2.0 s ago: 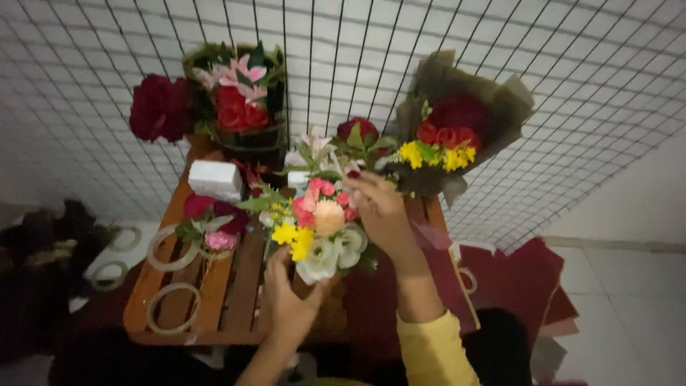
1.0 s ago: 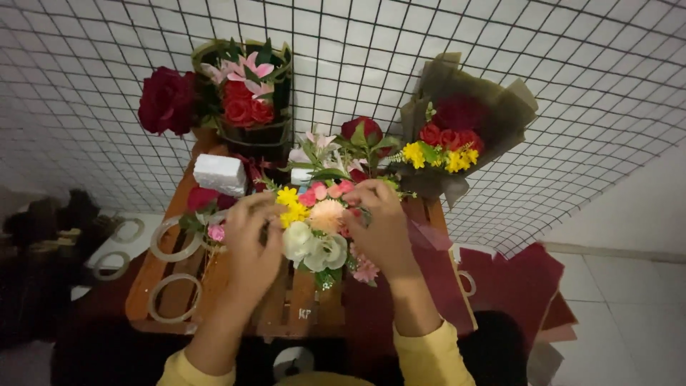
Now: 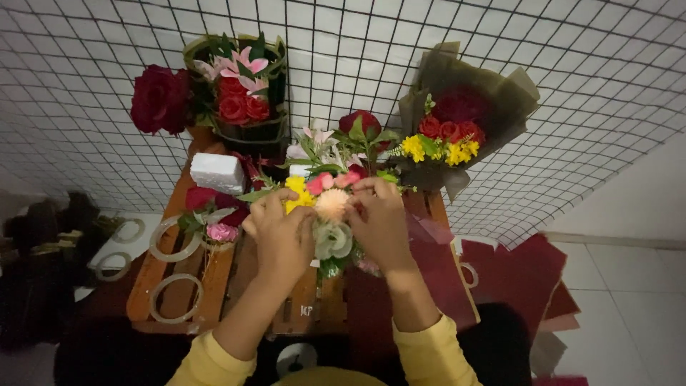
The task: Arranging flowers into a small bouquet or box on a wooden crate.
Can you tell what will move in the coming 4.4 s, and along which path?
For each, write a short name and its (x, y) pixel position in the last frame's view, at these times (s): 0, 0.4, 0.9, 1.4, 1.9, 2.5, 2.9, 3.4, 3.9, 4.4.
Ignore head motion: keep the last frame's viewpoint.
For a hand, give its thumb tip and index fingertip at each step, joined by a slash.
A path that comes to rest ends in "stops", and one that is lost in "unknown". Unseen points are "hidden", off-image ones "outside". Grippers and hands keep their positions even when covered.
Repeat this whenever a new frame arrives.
right hand: (345, 209)/(349, 209) (335, 215)/(339, 212) (346, 206)/(348, 208) (334, 206)/(335, 202) (326, 224)/(330, 211) (330, 219)/(330, 201) (342, 207)/(341, 202) (333, 204)/(325, 201) (314, 201)/(319, 197) (330, 193)/(333, 190)

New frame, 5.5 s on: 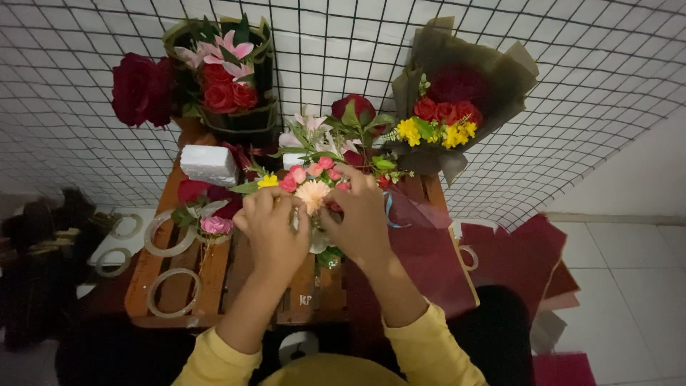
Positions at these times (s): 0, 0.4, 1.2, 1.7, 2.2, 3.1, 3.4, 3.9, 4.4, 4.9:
left hand: (300, 209)/(298, 210) (300, 209)/(298, 209) (295, 207)/(294, 207) (296, 210)/(296, 211) (289, 188)/(296, 177) (301, 191)/(301, 191) (296, 193)/(297, 193) (295, 193)/(297, 197) (293, 197)/(297, 197) (279, 242)/(269, 223)
right hand: (325, 208)/(328, 204) (336, 196)/(337, 193) (331, 197)/(334, 192) (323, 206)/(328, 202) (336, 187)/(330, 178) (319, 202)/(326, 197) (326, 204)/(327, 201) (329, 191)/(324, 188) (323, 203)/(326, 198) (379, 222)/(375, 212)

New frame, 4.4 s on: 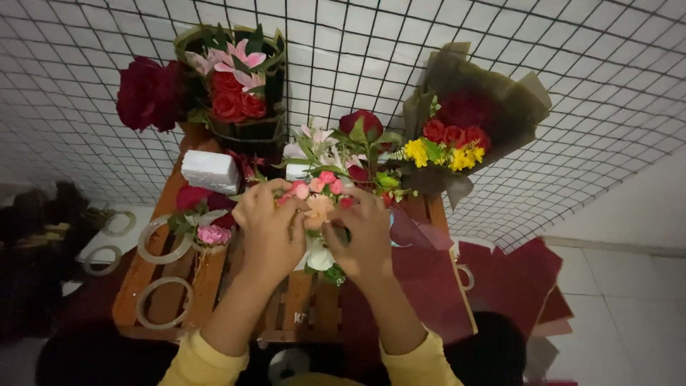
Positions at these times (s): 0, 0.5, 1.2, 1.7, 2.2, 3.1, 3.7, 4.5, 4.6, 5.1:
left hand: (298, 215)/(301, 215) (281, 262)/(272, 242) (335, 281)/(328, 286) (330, 278)/(331, 282) (314, 272)/(316, 271) (328, 257)/(325, 267) (325, 262)/(324, 268) (332, 261)/(333, 265) (331, 263)/(331, 265) (267, 263)/(277, 265)
right hand: (328, 224)/(332, 219) (385, 248)/(381, 237) (351, 274)/(347, 271) (347, 271)/(343, 281) (351, 273)/(350, 265) (339, 256)/(353, 244) (340, 256)/(352, 246) (349, 245)/(349, 251) (350, 245)/(351, 252) (354, 265)/(368, 255)

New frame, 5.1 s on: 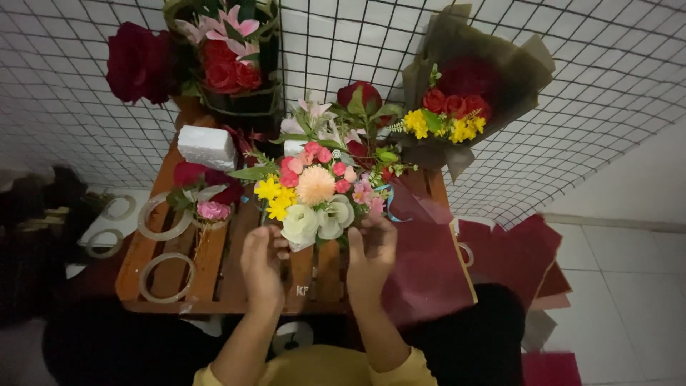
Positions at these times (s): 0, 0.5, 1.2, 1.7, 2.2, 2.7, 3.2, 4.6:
left hand: (265, 230)/(276, 233) (289, 225)/(284, 227) (283, 215)/(280, 218) (295, 224)/(288, 213) (285, 229)/(284, 215) stops
right hand: (353, 231)/(367, 220) (316, 242)/(309, 235) (318, 236)/(307, 241) (320, 228)/(314, 222) (307, 228)/(316, 215) (317, 225)/(316, 226) (315, 230)/(319, 228) (321, 225)/(327, 228)

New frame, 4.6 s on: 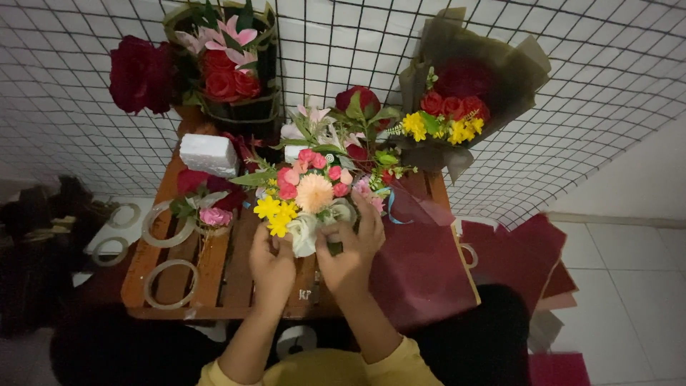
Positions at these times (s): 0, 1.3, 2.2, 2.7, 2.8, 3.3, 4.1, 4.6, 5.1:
left hand: (286, 233)/(286, 217) (284, 236)/(286, 226) (285, 238)/(282, 233) (279, 244)/(276, 235) (276, 244)/(275, 236) (311, 263)/(309, 247) (293, 272)/(290, 269) (284, 181)/(282, 168) (301, 194)/(300, 192)
right hand: (320, 230)/(326, 232) (326, 230)/(328, 233) (325, 225)/(329, 228) (332, 242)/(319, 239) (331, 249)/(316, 244) (350, 237)/(339, 232) (338, 253)/(334, 256) (322, 191)/(310, 179) (325, 197)/(319, 190)

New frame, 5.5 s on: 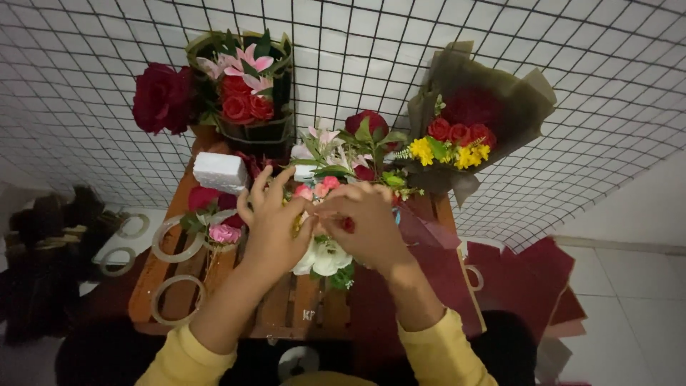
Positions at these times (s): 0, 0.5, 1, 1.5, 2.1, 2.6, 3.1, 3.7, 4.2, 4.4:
left hand: (310, 219)/(308, 218) (309, 220)/(306, 217) (303, 222)/(303, 222) (310, 197)/(306, 181) (306, 191)/(306, 186) (285, 190)/(285, 180) (307, 229)/(313, 223) (314, 230)/(309, 227) (311, 222)/(309, 217) (310, 220)/(311, 215)
right hand: (322, 223)/(320, 211) (339, 207)/(339, 202) (342, 214)/(337, 209) (374, 214)/(371, 202) (350, 237)/(354, 210) (357, 217)/(355, 204) (330, 225)/(319, 211) (324, 217)/(322, 209) (318, 208)/(316, 205) (340, 202)/(329, 196)

